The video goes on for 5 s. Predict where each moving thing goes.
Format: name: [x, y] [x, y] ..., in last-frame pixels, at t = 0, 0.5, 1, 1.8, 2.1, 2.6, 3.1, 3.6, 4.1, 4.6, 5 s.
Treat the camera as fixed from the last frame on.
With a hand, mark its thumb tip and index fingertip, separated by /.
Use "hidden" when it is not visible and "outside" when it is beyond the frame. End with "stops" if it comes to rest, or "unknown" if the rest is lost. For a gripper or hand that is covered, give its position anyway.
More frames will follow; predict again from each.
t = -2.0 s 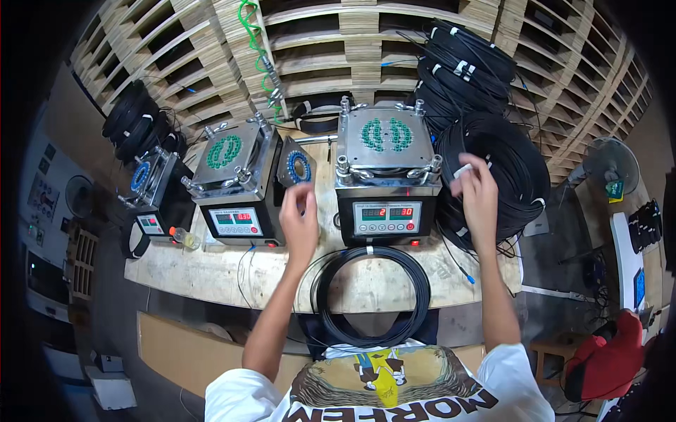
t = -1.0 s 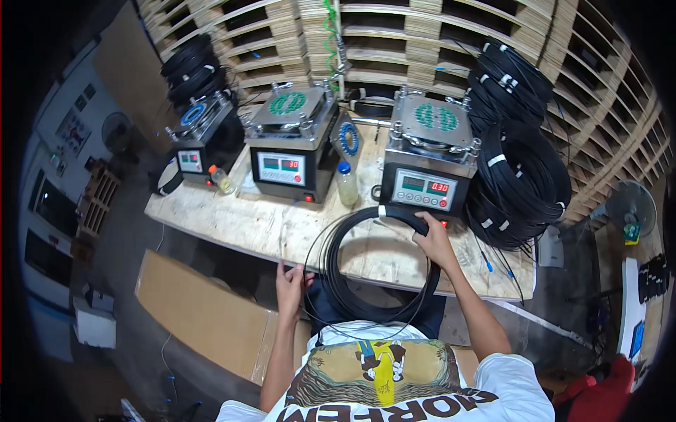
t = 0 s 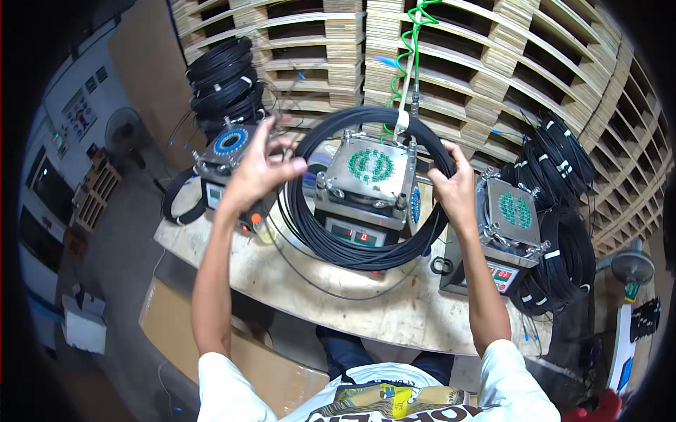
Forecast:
coil of black cable with blue connectors: [367, 188] [361, 198] [354, 213] [361, 215] [362, 215] [361, 215] [358, 211] stops
left hand: [305, 166]/[286, 120] [320, 181]/[310, 151] [296, 174]/[303, 167] [332, 135]/[334, 136] [340, 142]/[345, 138] [373, 128]/[374, 129] [351, 129]/[354, 133] [363, 141]/[363, 139] [362, 145]/[363, 142] stops
right hand: [430, 173]/[433, 151] [411, 181]/[417, 173] [412, 171]/[407, 175] [403, 163]/[400, 181] [394, 160]/[410, 177] [381, 153]/[385, 160] [438, 119]/[434, 116] [402, 148]/[402, 144] [395, 151]/[402, 150] [390, 156]/[397, 149] [397, 154]/[398, 149]

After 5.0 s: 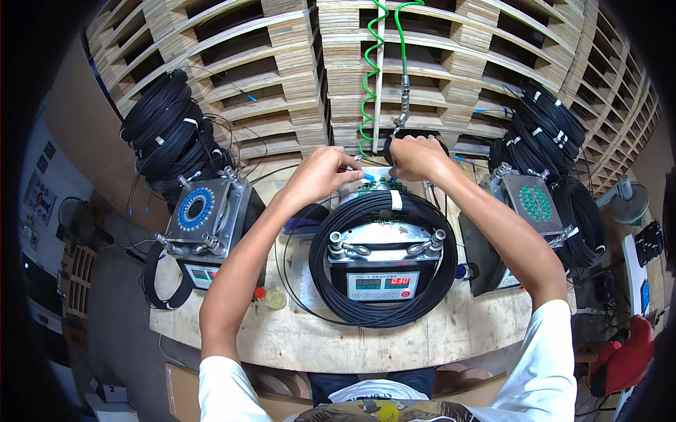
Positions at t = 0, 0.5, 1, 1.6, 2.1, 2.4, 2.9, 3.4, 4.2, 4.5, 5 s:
metal clamp lever: [409, 161] [409, 161] [409, 161] [409, 161] [409, 161] [409, 161] [418, 159] [421, 163] stops
left hand: [363, 176]/[358, 171] [358, 176]/[355, 168] [372, 175]/[369, 167] [378, 172]/[374, 165] [397, 150]/[385, 162] [387, 154]/[388, 168] [387, 156]/[388, 169] [391, 160]/[396, 166] stops
right hand: [403, 173]/[400, 165] [394, 176]/[389, 166] [407, 184]/[402, 178] [406, 183]/[398, 181] [424, 165]/[410, 166] [423, 134]/[408, 153] [415, 134]/[410, 153] [422, 150]/[417, 153] [436, 148]/[427, 158] [432, 150]/[428, 156] [434, 150]/[433, 140]

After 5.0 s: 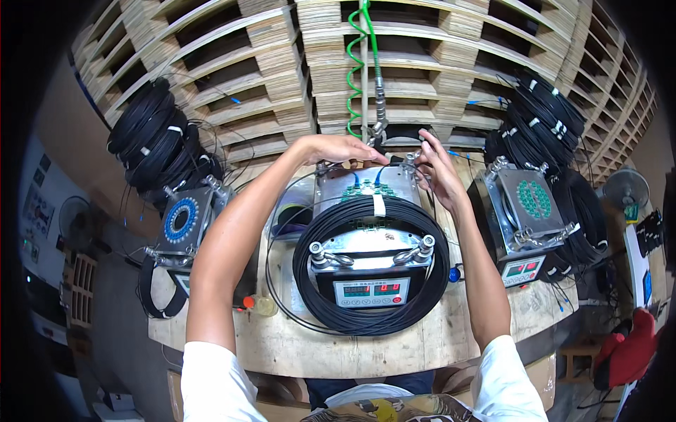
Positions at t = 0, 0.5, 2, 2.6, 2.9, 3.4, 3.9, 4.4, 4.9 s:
metal clamp lever: [339, 261] [339, 261] [339, 261] [329, 266] [308, 262] [302, 267] [310, 253] stops
metal clamp lever: [407, 256] [407, 256] [407, 256] [407, 252] [407, 250] [405, 252] [407, 248] [420, 260] [439, 254]
metal clamp lever: [331, 166] [328, 160] [308, 162] stops
left hand: [378, 155]/[386, 162] [347, 148]/[349, 152] [298, 167]/[297, 144] [350, 275]/[332, 264] [320, 264]/[320, 253] [305, 271]/[298, 261] [307, 264]/[297, 250] [304, 265]/[296, 263] [304, 261]/[298, 264]
right hand: [422, 146]/[422, 134] [402, 170]/[412, 137] [407, 168]/[414, 144] [440, 235]/[431, 220] [420, 257]/[413, 239] [421, 259]/[411, 241] [420, 261]/[414, 241] [403, 269]/[414, 256] [435, 253]/[441, 251]

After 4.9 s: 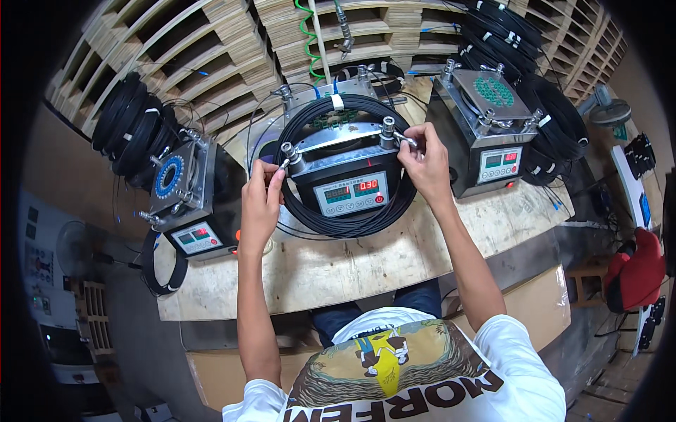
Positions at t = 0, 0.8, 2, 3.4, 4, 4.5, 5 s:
left hand: [281, 170]/[277, 176] [280, 170]/[277, 175] [282, 169]/[278, 171] [292, 229]/[292, 215] [289, 226]/[293, 226] [305, 230]/[304, 228] [309, 231]/[304, 229]
right hand: [402, 143]/[408, 140] [404, 139]/[409, 132] [376, 200]/[386, 198] [421, 183]/[422, 172] [424, 177]/[419, 170] [404, 174]/[422, 160] [403, 184]/[420, 169]

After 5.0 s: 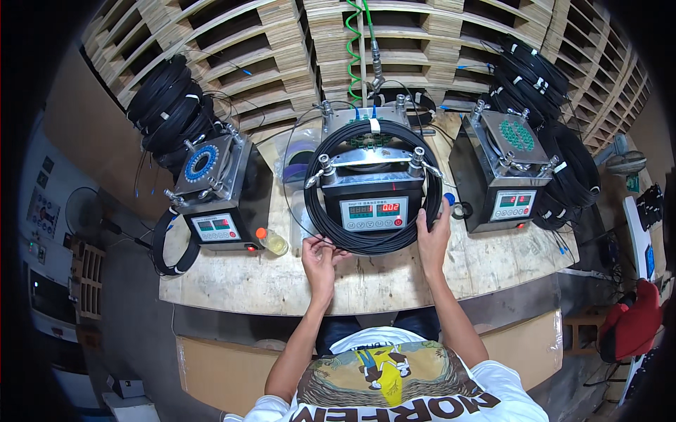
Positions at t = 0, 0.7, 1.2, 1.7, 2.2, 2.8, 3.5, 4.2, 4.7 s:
left hand: [328, 242]/[323, 239] [296, 196]/[291, 188] [320, 186]/[310, 180] [309, 97]/[307, 109] [316, 102]/[320, 105] [291, 118]/[305, 123] [311, 107]/[311, 111] stops
right hand: [423, 212]/[439, 200] [440, 169]/[444, 164] [432, 162]/[437, 171] [422, 91]/[417, 92] [405, 94]/[405, 104] [429, 101]/[414, 104] [421, 101]/[414, 103] [434, 99]/[420, 102] [436, 98]/[422, 98]

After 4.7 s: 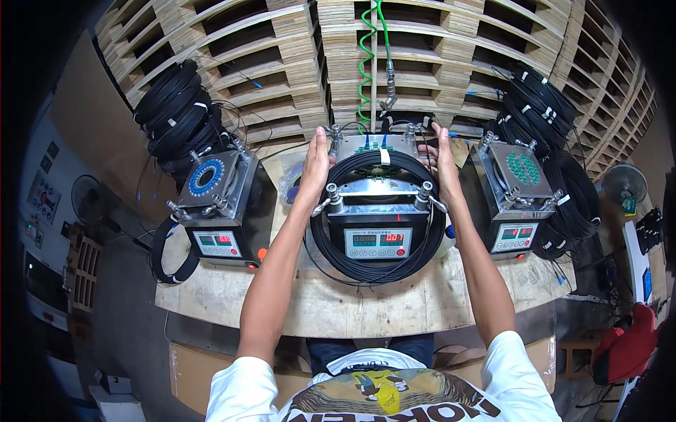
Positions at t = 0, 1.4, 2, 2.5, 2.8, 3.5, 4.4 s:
left hand: [320, 130]/[319, 134] [311, 132]/[321, 140] [303, 133]/[320, 137] [315, 134]/[328, 141] [316, 133]/[324, 138] [312, 134]/[322, 135] [320, 134]/[332, 137]
right hand: [447, 130]/[432, 127] [441, 131]/[424, 133] [440, 130]/[421, 132] [441, 132]/[421, 140] [442, 134]/[422, 137] stops

